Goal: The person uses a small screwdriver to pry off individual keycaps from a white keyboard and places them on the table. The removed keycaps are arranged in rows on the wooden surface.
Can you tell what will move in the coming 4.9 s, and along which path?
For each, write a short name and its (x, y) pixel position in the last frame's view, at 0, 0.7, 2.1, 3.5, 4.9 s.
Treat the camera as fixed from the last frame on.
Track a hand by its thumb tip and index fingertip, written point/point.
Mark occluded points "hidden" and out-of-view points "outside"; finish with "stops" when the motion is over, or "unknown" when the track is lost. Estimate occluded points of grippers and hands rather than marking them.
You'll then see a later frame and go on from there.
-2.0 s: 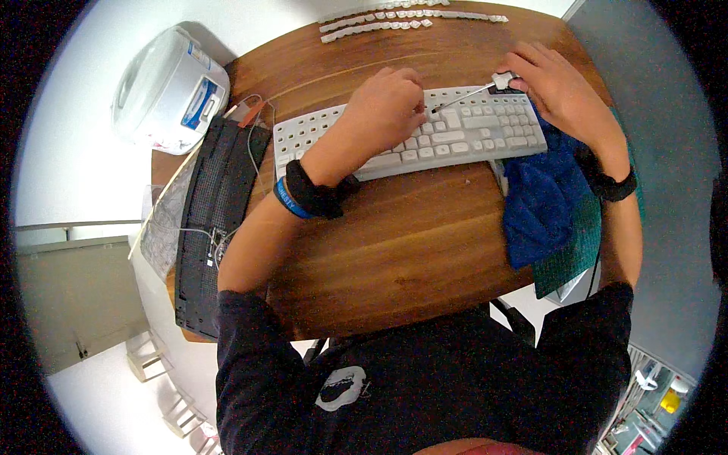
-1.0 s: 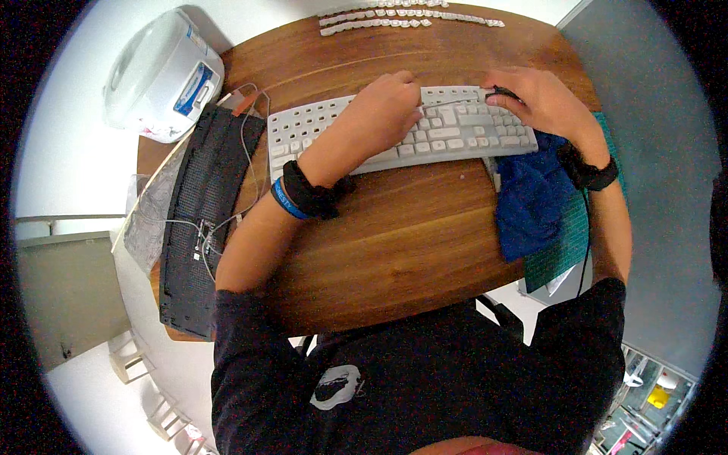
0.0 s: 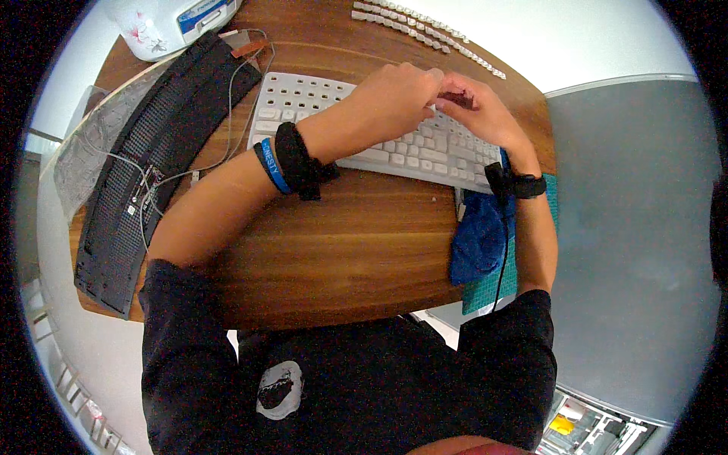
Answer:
small screwdriver with gray and white handle: (439, 99) (433, 104) (428, 98) (509, 131) (502, 137)
white keycap: hidden (440, 87) (459, 52) stops
left hand: (431, 108)/(427, 95) (419, 109)/(416, 99) (410, 133)/(411, 129) (427, 129)/(419, 116) (427, 130)/(422, 116)
right hand: (435, 104)/(427, 96) (445, 88)/(441, 82) (444, 111)/(439, 95) (523, 136)/(519, 117) (508, 133)/(509, 127)

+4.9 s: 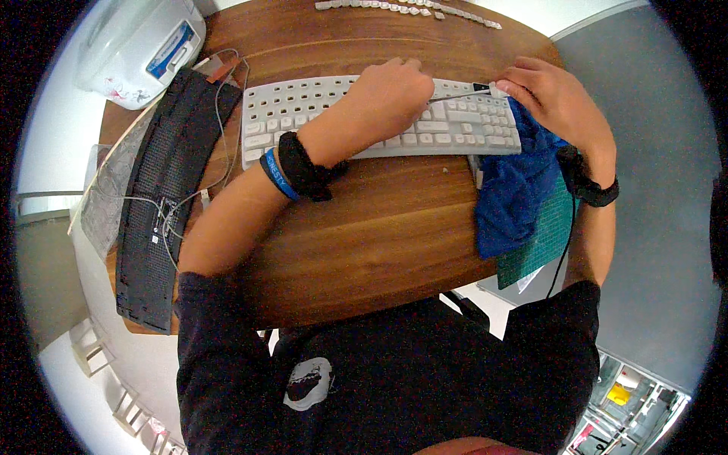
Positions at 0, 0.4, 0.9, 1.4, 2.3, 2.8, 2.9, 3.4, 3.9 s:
small screwdriver with gray and white handle: (489, 91) (486, 91) (492, 103) (449, 68) (407, 69) stops
white keycap: hidden hidden hidden (425, 72) (420, 65) (417, 61) (426, 57) (460, 41) (457, 24)
left hand: (422, 102)/(413, 90) (420, 104)/(412, 88) (417, 100)/(412, 88) (419, 78)/(414, 69) (419, 52)/(405, 45) (418, 72)/(408, 60) (409, 84)/(403, 69) (375, 125)/(384, 93) (349, 150)/(380, 105)
right hand: (506, 87)/(508, 80) (501, 85)/(503, 75) (505, 100)/(500, 94) (465, 66)/(462, 61) (421, 60)/(411, 54) (423, 62)/(413, 60) (427, 56)/(417, 53) (461, 42)/(462, 38) (456, 23)/(461, 18)

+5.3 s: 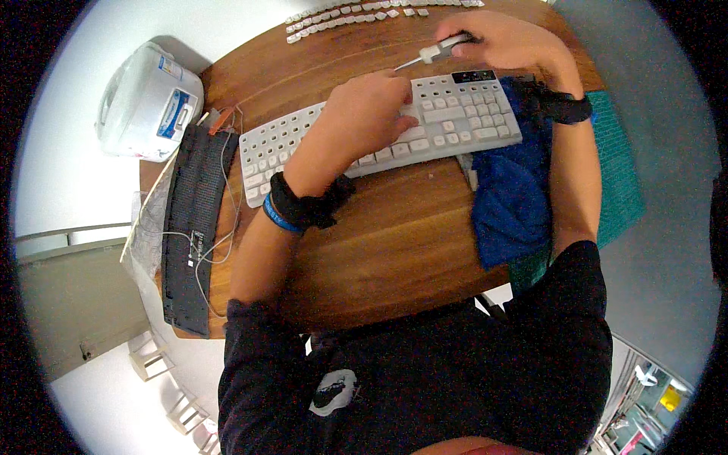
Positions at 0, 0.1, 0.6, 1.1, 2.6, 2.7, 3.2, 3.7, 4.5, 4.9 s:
small screwdriver with gray and white handle: (423, 57) (429, 50) (469, 57) (424, 73) (469, 70) (466, 71) (471, 75) (463, 77) (488, 85) (494, 80)
left hand: (411, 120)/(402, 99) (409, 120)/(403, 100) (415, 115)/(411, 102) (431, 107)/(416, 101) (431, 113)/(425, 95) (431, 112)/(425, 95) (432, 113)/(423, 95) (431, 112)/(425, 94) (429, 110)/(423, 97) (423, 94)/(416, 85)
right hand: (460, 50)/(444, 40) (479, 47)/(449, 33) (529, 45)/(494, 35) (486, 58)/(479, 37) (508, 69)/(496, 51) (506, 70)/(494, 50) (508, 73)/(501, 54) (503, 71)/(497, 51) (505, 81)/(503, 73) (516, 81)/(511, 71)

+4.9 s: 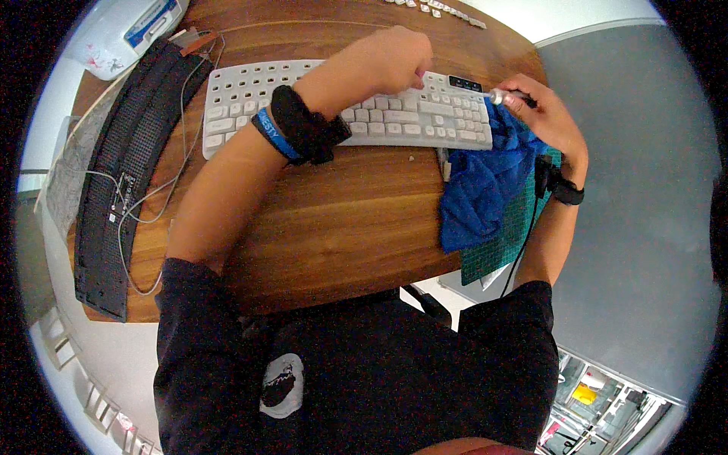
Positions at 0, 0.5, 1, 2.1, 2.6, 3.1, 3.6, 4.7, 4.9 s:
small screwdriver with gray and white handle: (490, 96) (398, 152) (396, 166) (396, 166) (396, 166) (396, 171) (494, 100) (486, 83) (481, 81)
white keycap: hidden (406, 62) (430, 79) (443, 21) stops
left hand: (415, 84)/(410, 74) (410, 79)/(407, 69) (430, 98)/(427, 67) (360, 126)/(391, 95) (350, 133)/(393, 91) (403, 116)/(416, 92) (422, 95)/(413, 87) (412, 87)/(414, 83) (417, 89)/(413, 81)
right hand: (501, 101)/(498, 92) (419, 157)/(417, 137) (419, 104)/(430, 85) (442, 25)/(442, 17) (445, 37)/(445, 27) (416, 173)/(405, 155) (510, 109)/(498, 88) (505, 94)/(491, 75) (499, 90)/(483, 71)

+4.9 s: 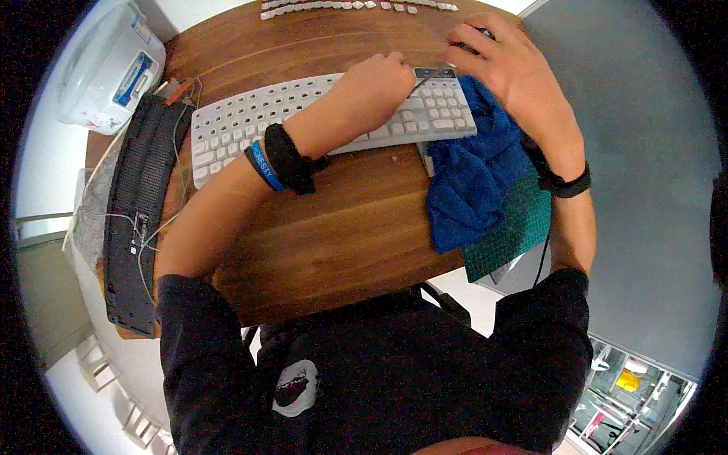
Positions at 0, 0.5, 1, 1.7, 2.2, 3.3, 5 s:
small screwdriver with gray and white handle: (449, 63) (471, 71) (459, 64) (481, 95) (428, 149) (429, 153) (480, 116)
white keycap: hidden hidden hidden hidden (412, 97) (439, 26) (424, 12)
left hand: (396, 87)/(392, 80) (392, 86)/(391, 82) (391, 88)/(394, 86) (405, 91)/(397, 81) (414, 104)/(407, 89) (408, 114)/(409, 103) (407, 87)/(406, 84)
right hand: (472, 68)/(448, 51) (494, 79)/(474, 58) (478, 70)/(456, 50) (493, 105)/(484, 86) (441, 143)/(437, 119) (442, 28)/(441, 23) (491, 130)/(482, 112)

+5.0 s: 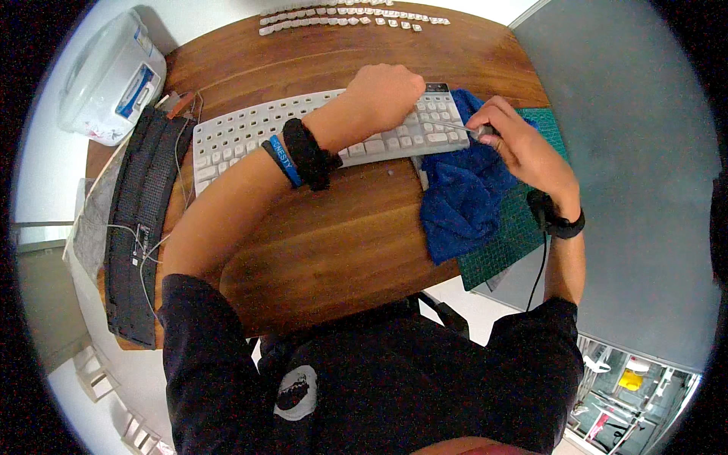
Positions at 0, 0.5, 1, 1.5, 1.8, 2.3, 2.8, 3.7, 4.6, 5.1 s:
small screwdriver with gray and white handle: (471, 129) (485, 101) (472, 97) (464, 90) (473, 98) (478, 108) (425, 165) stops
white keycap: hidden hidden hidden hidden hidden hidden (418, 121) (442, 45) (422, 31) hidden
left hand: (400, 102)/(399, 99) (400, 101)/(401, 99) (405, 101)/(398, 97) (400, 103)/(395, 99) (401, 105)/(396, 98) (404, 103)/(402, 93) (418, 126)/(412, 115) (358, 81)/(354, 60) (330, 129)/(338, 93) (330, 131)/(337, 96)
right hand: (482, 142)/(472, 125) (500, 110)/(486, 92) (490, 107)/(474, 93) (487, 99)/(467, 81) (484, 102)/(472, 91) (487, 114)/(477, 106) (446, 166)/(436, 148) (439, 48)/(440, 42) (426, 32)/(418, 20) (376, 25)/(365, 16)

